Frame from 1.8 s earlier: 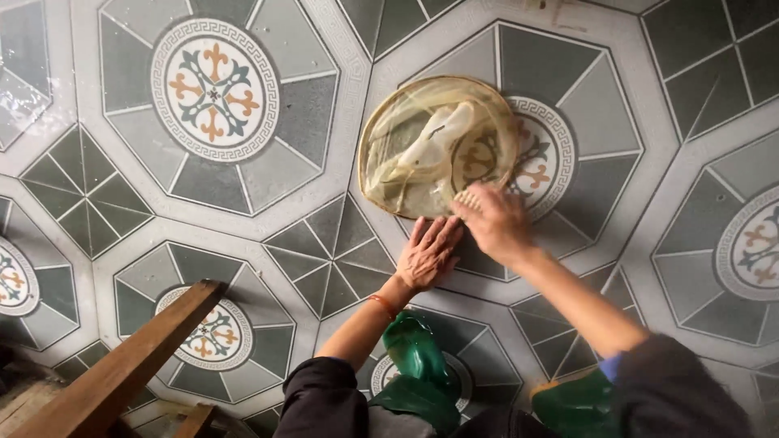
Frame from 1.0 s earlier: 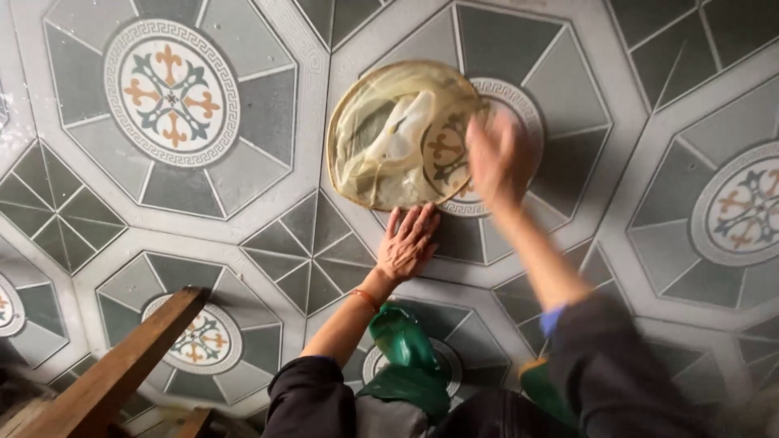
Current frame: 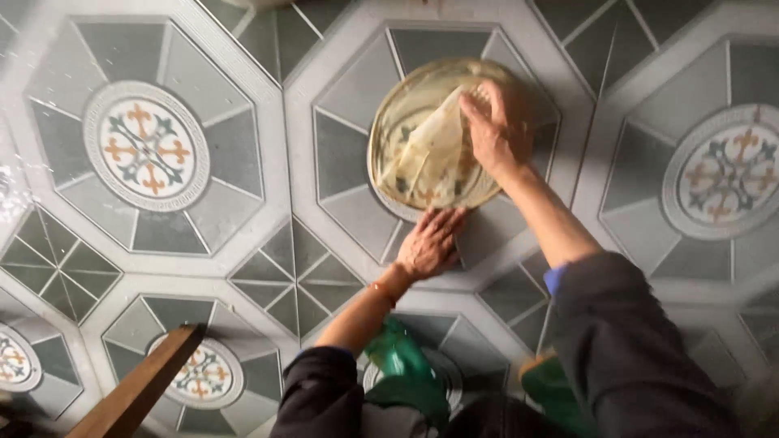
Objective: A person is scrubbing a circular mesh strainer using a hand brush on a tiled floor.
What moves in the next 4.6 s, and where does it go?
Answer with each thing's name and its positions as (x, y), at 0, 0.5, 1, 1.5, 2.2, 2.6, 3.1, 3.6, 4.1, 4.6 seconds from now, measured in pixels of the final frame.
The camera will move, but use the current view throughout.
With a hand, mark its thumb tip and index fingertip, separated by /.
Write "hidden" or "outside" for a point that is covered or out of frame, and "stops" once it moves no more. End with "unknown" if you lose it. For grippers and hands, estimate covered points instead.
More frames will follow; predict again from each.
round yellowish mesh strainer: (446, 134) (445, 135) (443, 132) (434, 118) (432, 117) (431, 118) (434, 117) (433, 134) stops
small pale scrubbing brush: (481, 102) (456, 125) (452, 142) (423, 139) (458, 121) (482, 175) (453, 192) (484, 185) (501, 168) (436, 124)
left hand: (461, 252)/(466, 222) (453, 242)/(462, 219) (446, 239)/(451, 214) (431, 236)/(436, 213) (432, 228)/(433, 202) (435, 227)/(435, 200) (433, 224)/(434, 200) (441, 240)/(449, 221) (426, 245)/(432, 221) (431, 245)/(435, 220)
right hand: (474, 121)/(462, 98) (445, 137)/(440, 122) (447, 154)/(440, 137) (419, 151)/(411, 137) (448, 112)/(451, 121) (471, 164)/(478, 166) (461, 176)/(471, 167) (473, 195)/(477, 173) (490, 181)/(494, 159) (438, 144)/(423, 122)

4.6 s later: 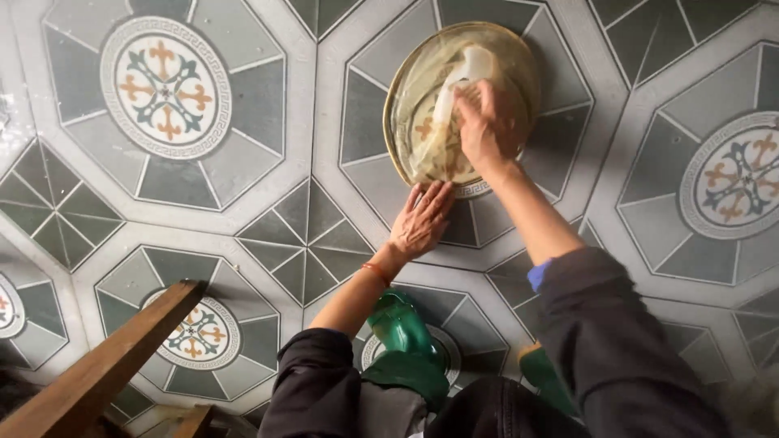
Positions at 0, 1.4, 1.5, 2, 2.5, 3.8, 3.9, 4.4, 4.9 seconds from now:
round yellowish mesh strainer: (460, 106) (450, 95) (449, 96) (433, 96) (436, 106) (446, 119) (442, 121) (436, 121) (431, 130)
small pale scrubbing brush: (467, 97) (435, 100) (446, 115) (419, 98) (417, 101) (477, 115) (515, 141) (508, 130) (504, 126)
left hand: (447, 221)/(456, 195) (427, 212)/(440, 188) (427, 213)/(441, 187) (429, 213)/(442, 190) (437, 220)/(446, 198) (452, 217)/(458, 196) (453, 218)/(456, 198) (462, 222)/(469, 196) (462, 228)/(469, 197)
right hand: (466, 118)/(455, 93) (429, 117)/(420, 100) (435, 126)/(428, 111) (411, 105)/(408, 99) (415, 123)/(401, 106) (473, 126)/(473, 108) (511, 151)/(516, 130) (495, 144)/(495, 121) (495, 136)/(493, 115)

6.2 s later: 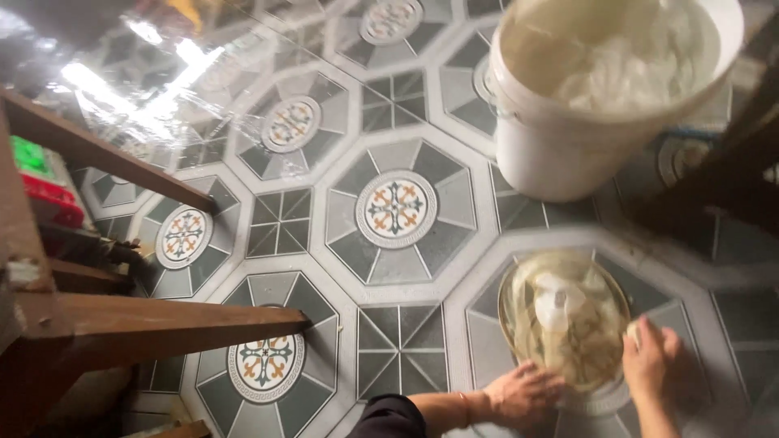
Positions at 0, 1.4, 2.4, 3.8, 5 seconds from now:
round yellowish mesh strainer: (562, 319) (541, 311) (538, 311) (539, 303) (587, 353)
small pale scrubbing brush: (637, 333) (571, 326) (606, 333) (603, 341) (620, 366)
left hand: (535, 424)/(562, 401) (529, 414)/(544, 385) (526, 416)/(542, 397) (531, 383)/(549, 362) (543, 423)/(563, 407)
right hand: (626, 336)/(642, 315) (562, 330)/(567, 315) (594, 337)/(608, 319) (591, 346)/(603, 324) (617, 372)/(629, 350)

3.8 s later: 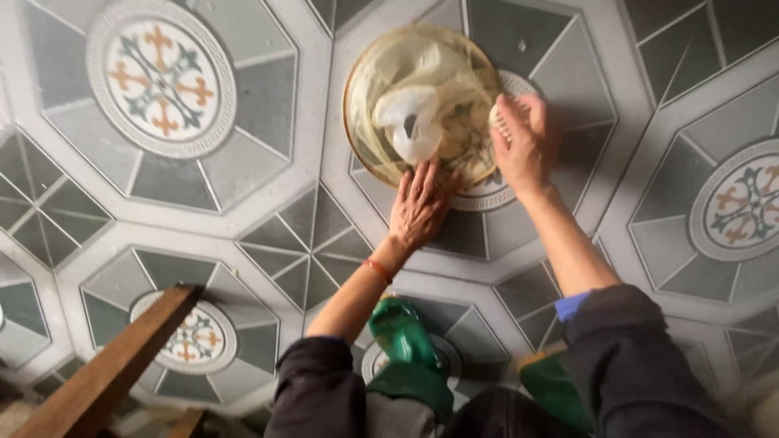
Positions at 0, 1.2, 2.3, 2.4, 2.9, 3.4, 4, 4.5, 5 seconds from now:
round yellowish mesh strainer: (422, 109) (491, 136) (461, 126) (461, 126) (441, 128) stops
small pale scrubbing brush: (504, 118) (527, 133) (483, 195) (474, 157) (526, 160) (526, 158) (482, 199) (461, 207) (437, 183)
left hand: (449, 202)/(458, 176) (472, 225)/(484, 202) (457, 233)/(466, 208) (456, 235)/(466, 210) (454, 230)/(465, 208) (460, 230)/(468, 206) (458, 242)/(465, 213) (428, 236)/(432, 213) (427, 236)/(432, 213)
right hand: (493, 130)/(499, 99) (524, 140)/(532, 111) (471, 203)/(472, 190) (465, 171)/(462, 161) (519, 173)/(518, 159) (518, 166)/(523, 144) (473, 207)/(476, 191) (453, 219)/(447, 204) (421, 192)/(430, 174)

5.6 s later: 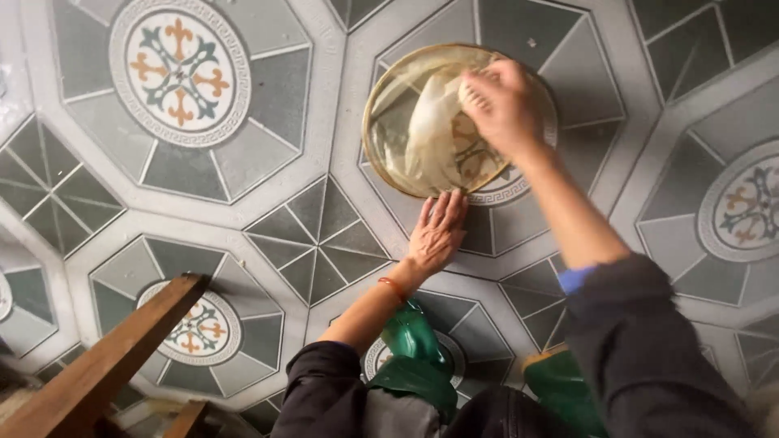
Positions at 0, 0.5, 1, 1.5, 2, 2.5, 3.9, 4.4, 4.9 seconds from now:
round yellowish mesh strainer: (446, 122) (449, 121) (455, 122) (446, 121) (439, 117) (436, 119) (420, 114) (411, 114) (405, 122)
small pale scrubbing brush: (473, 91) (528, 116) (498, 95) (452, 111) (485, 111) (482, 119) (473, 87) (433, 90) (420, 112)
left hand: (463, 231)/(467, 200) (463, 232)/(466, 200) (469, 244)/(473, 207) (449, 241)/(452, 209) (484, 234)/(488, 197) (462, 238)/(465, 209) (478, 224)/(484, 190) (449, 230)/(455, 203) (466, 234)/(461, 198)
right hand: (467, 98)/(467, 81) (518, 122)/(522, 102) (486, 112)/(486, 76) (439, 123)/(436, 101) (480, 125)/(481, 106) (476, 128)/(478, 110) (463, 98)/(465, 73) (424, 104)/(417, 81) (415, 125)/(408, 101)

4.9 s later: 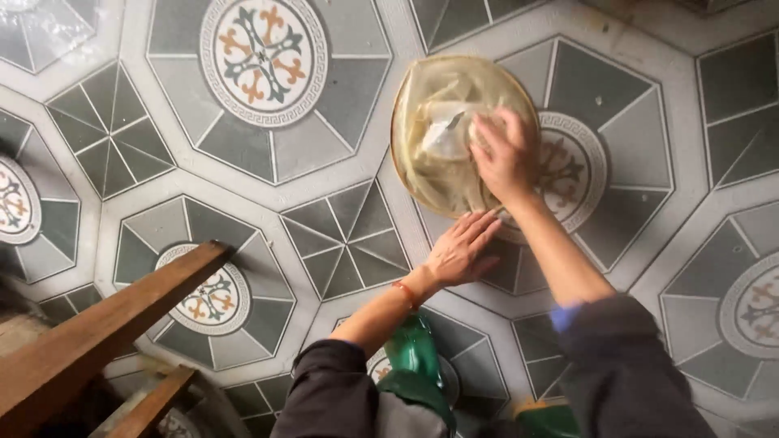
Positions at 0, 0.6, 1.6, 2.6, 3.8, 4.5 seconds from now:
round yellowish mesh strainer: (464, 136) (455, 125) (441, 137) (533, 128) (542, 140) (551, 138)
small pale scrubbing brush: (483, 130) (483, 142) (641, 205) (590, 183) (593, 220) (574, 210)
left hand: (499, 257)/(503, 221) (450, 238)/(456, 211) (483, 179)/(484, 168) (547, 233)/(571, 207) (485, 220)/(492, 205) (518, 248)/(542, 229)
right hand: (474, 142)/(475, 117) (476, 149)/(481, 132) (632, 199)/(656, 186) (571, 191)/(590, 169) (583, 229)/(595, 206) (565, 223)/(569, 203)

